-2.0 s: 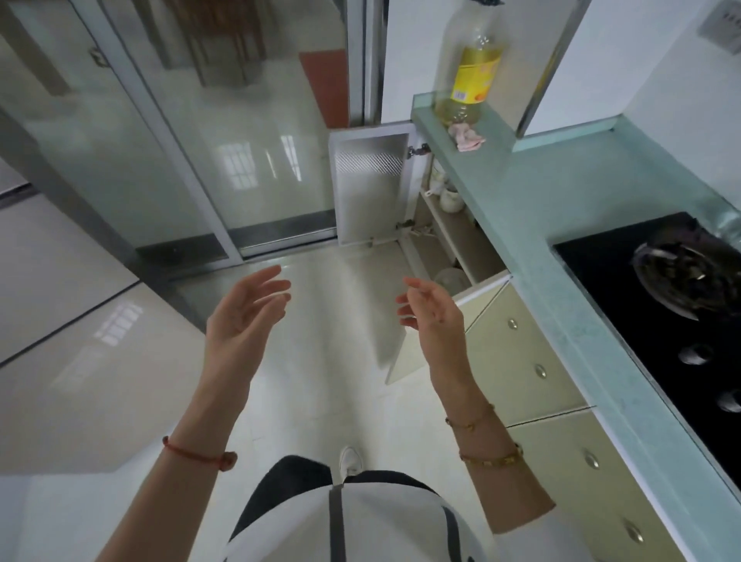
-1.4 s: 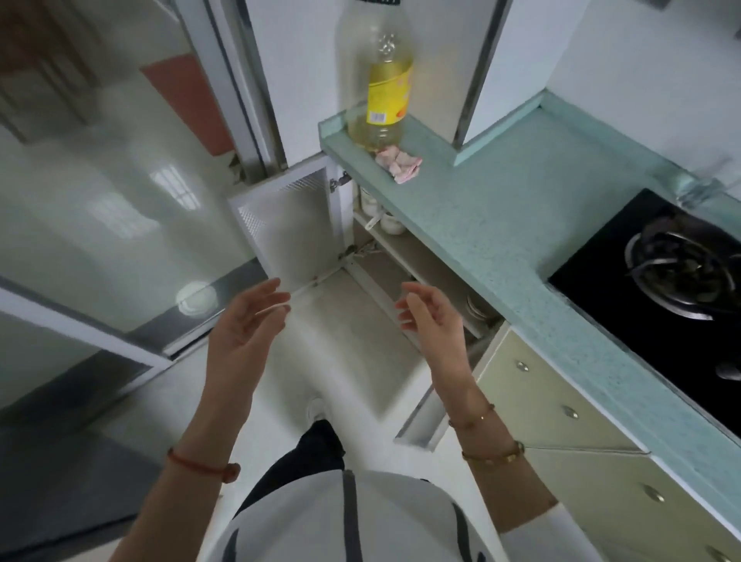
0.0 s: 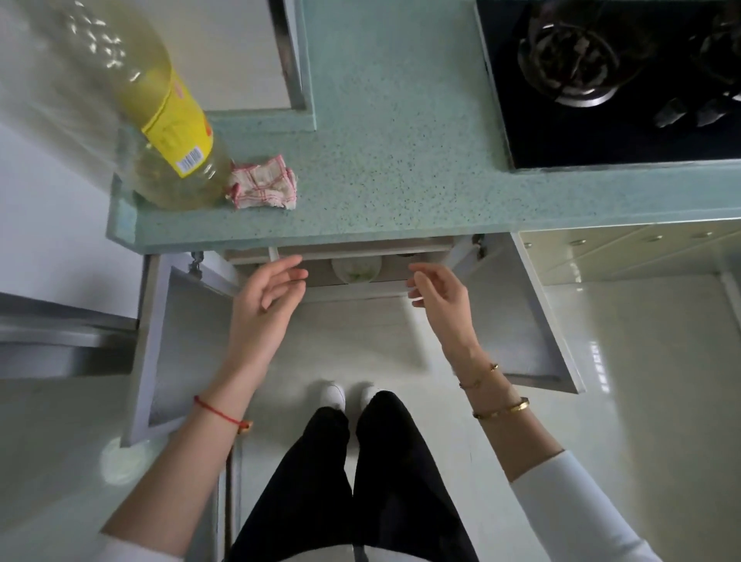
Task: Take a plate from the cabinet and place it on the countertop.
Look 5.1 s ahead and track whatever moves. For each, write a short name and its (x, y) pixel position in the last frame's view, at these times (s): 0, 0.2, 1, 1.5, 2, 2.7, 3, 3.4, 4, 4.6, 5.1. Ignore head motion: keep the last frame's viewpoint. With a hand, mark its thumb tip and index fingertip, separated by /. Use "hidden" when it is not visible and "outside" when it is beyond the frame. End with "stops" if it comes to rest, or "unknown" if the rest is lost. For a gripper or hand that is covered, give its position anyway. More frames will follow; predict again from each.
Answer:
white plate with green leaf pattern: (357, 268) (357, 268) (357, 268) (356, 263) (356, 263) (355, 292) (353, 318) (366, 323) (518, 359) outside outside
left hand: (301, 288)/(301, 264) (315, 286)/(315, 267) (333, 277)/(328, 268) (337, 270)/(333, 263) (338, 272)/(336, 263) (332, 301)/(328, 285) (326, 330)/(321, 310) (324, 338)/(317, 301) (434, 343)/(456, 277) outside outside
right hand: (422, 277)/(412, 271) (405, 285)/(398, 280) (377, 272)/(380, 269) (379, 265)/(383, 261) (379, 263)/(382, 260) (383, 292)/(384, 286) (388, 317)/(389, 310) (422, 334)/(420, 323) (611, 419)/(619, 400) outside outside

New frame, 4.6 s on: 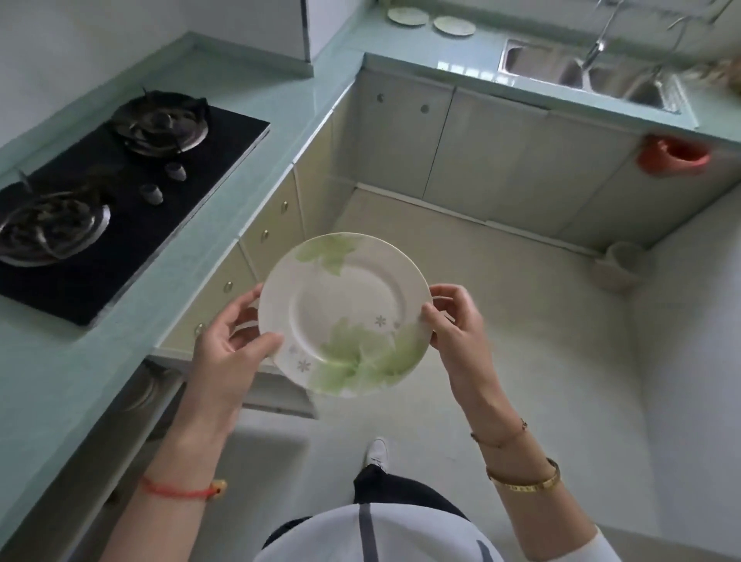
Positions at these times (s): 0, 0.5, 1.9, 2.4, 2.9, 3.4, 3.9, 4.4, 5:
white plate with green leaf pattern: (345, 314) (448, 195) (461, 4) (423, 1) (398, 20) (391, 33) stops
left hand: (282, 339)/(266, 286) (401, 201)/(400, 158) (438, 5)/outside (404, 1)/outside (382, 20)/(377, 13) (375, 33)/(370, 28) (376, 34)/(368, 30) (368, 11)/(362, 7) (404, 28)/(395, 20)
right hand: (424, 308)/(421, 297) (511, 200)/(511, 191) outside outside (422, 16)/(420, 17) (414, 28)/(413, 31) (412, 29)/(412, 30) outside/(415, 2) (412, 6)/(409, 9)

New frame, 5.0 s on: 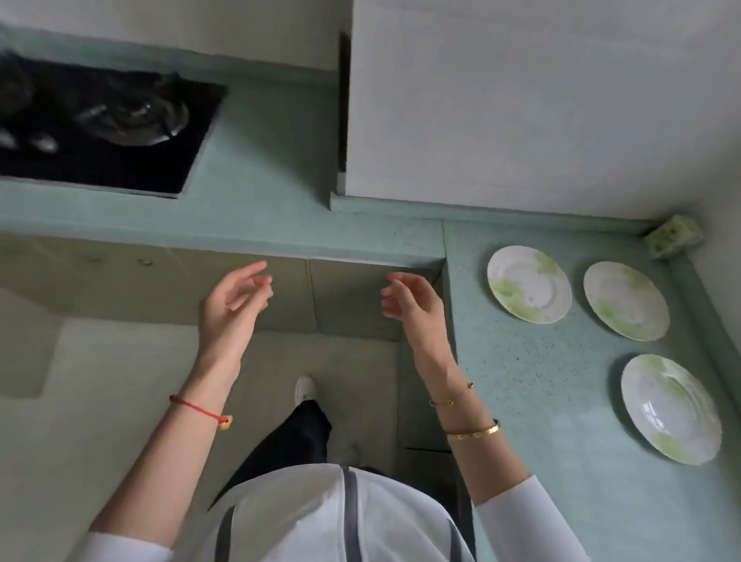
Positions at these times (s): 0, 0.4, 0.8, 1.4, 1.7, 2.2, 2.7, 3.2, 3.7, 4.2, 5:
left hand: (269, 289)/(266, 263) outside outside outside outside outside outside outside outside outside outside
right hand: (395, 286)/(386, 281) (144, 317)/(138, 316) outside outside outside outside outside outside outside outside/(8, 286) (13, 287)/(17, 283)

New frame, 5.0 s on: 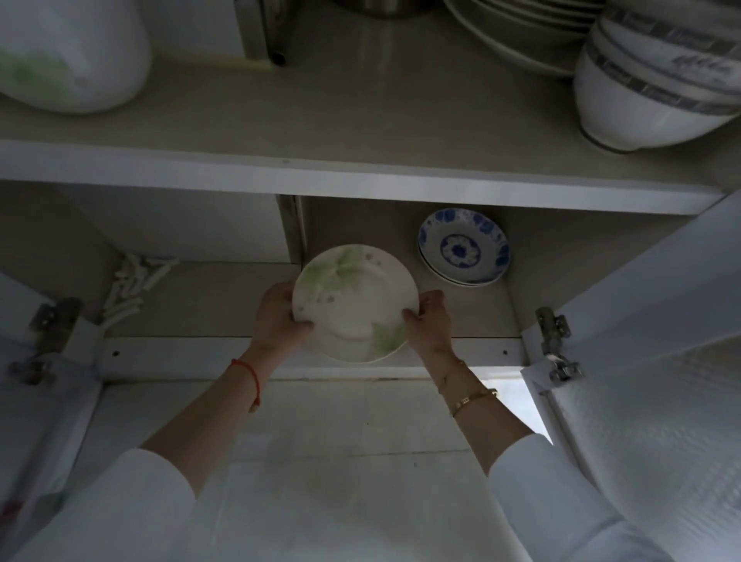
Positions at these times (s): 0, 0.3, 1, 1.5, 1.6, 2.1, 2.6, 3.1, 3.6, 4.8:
white plate with green leaf pattern: (355, 302) (357, 354) hidden hidden hidden hidden hidden hidden hidden hidden
left hand: (306, 332)/(312, 311) (294, 402)/(271, 347) unknown
right hand: (409, 315)/(418, 305) (435, 365)/(445, 349) unknown

